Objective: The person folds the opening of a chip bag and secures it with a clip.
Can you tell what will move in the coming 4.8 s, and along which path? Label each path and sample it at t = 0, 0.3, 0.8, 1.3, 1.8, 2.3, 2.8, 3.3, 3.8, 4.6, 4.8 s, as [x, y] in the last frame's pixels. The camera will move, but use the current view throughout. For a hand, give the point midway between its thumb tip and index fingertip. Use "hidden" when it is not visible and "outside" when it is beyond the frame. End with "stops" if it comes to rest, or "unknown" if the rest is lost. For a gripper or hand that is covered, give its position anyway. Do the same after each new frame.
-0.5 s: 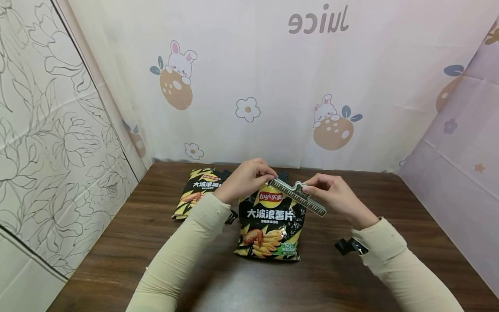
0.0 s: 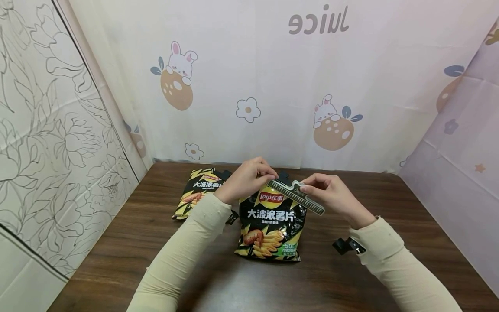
left hand: [284, 179] [284, 179] [284, 178] [274, 168] [256, 168] [253, 188] [256, 206] [257, 212] stops
right hand: [308, 188] [307, 186] [307, 186] [306, 185] [306, 185] [307, 185] [307, 185] [307, 185] [307, 184] [319, 186] [320, 191]

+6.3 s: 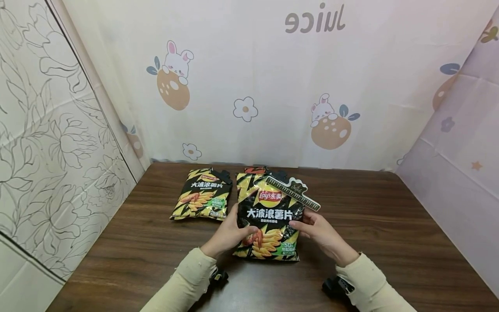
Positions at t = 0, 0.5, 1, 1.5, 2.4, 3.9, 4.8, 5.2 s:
large black and yellow chip bag: [269, 218] [270, 217] [273, 216] [280, 216] [295, 214] [324, 210] [333, 207] [333, 204]
long pale green sealing clip: [294, 192] [295, 191] [299, 191] [305, 191] [318, 189] [347, 187] [356, 182] [356, 179]
right hand: [298, 216] [296, 219] [299, 217] [308, 214] [321, 210] [352, 203] [362, 196] [361, 194]

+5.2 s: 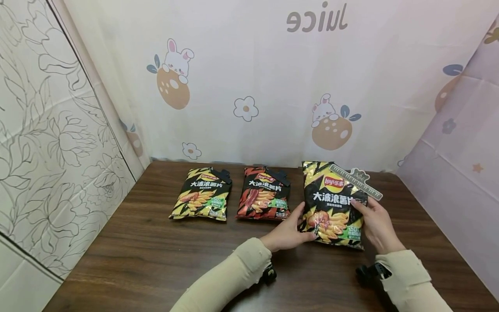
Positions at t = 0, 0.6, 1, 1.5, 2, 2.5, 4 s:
long pale green sealing clip: [356, 180] [353, 177] [352, 176] [349, 178] [346, 180] [344, 182] [340, 186]

